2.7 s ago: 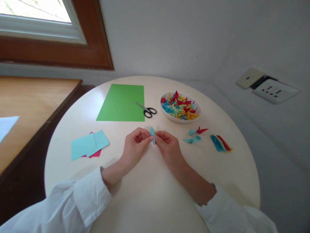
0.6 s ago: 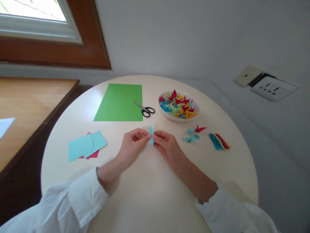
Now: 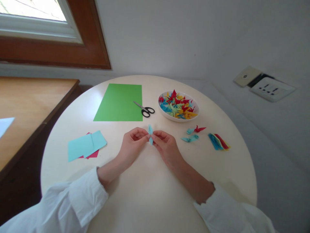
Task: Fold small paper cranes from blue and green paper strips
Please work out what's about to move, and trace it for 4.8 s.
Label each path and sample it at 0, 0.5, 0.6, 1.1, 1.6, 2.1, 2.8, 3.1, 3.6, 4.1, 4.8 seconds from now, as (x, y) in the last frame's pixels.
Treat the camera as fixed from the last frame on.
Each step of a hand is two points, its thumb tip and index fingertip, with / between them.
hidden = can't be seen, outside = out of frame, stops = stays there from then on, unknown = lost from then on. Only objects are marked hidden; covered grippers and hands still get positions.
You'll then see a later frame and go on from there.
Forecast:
right hand: (150, 136)/(152, 135) (148, 137)/(151, 137) (149, 138)/(151, 137) (148, 139)/(150, 142) (148, 140)/(151, 145) (147, 139)/(150, 141) (146, 141)/(150, 145) (146, 141)/(150, 146) (146, 143)/(151, 148) (146, 142)/(152, 148) (147, 145)/(147, 154)

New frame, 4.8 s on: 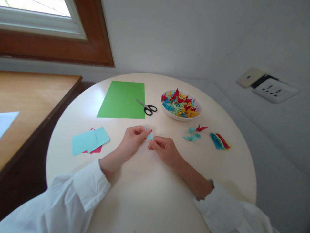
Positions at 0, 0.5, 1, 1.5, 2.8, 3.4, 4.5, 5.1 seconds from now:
left hand: (154, 130)/(148, 137) (154, 130)/(147, 125) (154, 131)/(150, 130) (154, 134)/(154, 132) (154, 135)/(155, 132) (156, 136)/(154, 134) stops
right hand: (149, 142)/(150, 151) (156, 136)/(156, 134) (154, 140)/(151, 137) (153, 141)/(149, 137) (154, 137)/(154, 134) stops

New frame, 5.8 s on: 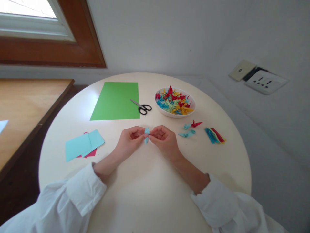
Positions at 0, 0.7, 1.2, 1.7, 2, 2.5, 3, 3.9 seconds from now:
left hand: (152, 135)/(148, 134) (150, 134)/(148, 136) (150, 132)/(151, 134) (149, 132)/(150, 135) (148, 131)/(149, 133) (150, 133)/(148, 133) (149, 131)/(148, 134) (148, 132)/(144, 127)
right hand: (148, 136)/(152, 134) (146, 137)/(149, 135) (149, 135)/(143, 132) (149, 135)/(144, 133) (145, 136)/(146, 134) (149, 134)/(148, 138) (151, 134)/(149, 135) (149, 137)/(143, 136)

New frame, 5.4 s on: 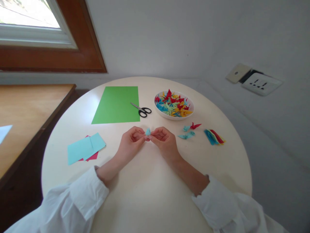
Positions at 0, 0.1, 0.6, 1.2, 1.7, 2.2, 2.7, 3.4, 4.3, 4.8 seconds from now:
right hand: (148, 136)/(154, 134) (148, 137)/(154, 135) (147, 141)/(151, 139) (148, 140)/(145, 136) (149, 138)/(145, 133) (148, 138)/(145, 133) (149, 136)/(148, 136) (149, 138)/(147, 136) (150, 136)/(151, 133) (151, 137)/(149, 133)

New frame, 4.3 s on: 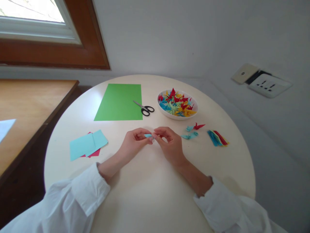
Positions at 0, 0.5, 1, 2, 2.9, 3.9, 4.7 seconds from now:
right hand: (153, 134)/(154, 132) (153, 136)/(152, 132) (156, 134)/(153, 134) (154, 136)/(152, 131) (155, 139)/(150, 136) (156, 137)/(153, 139) (156, 137)/(154, 139)

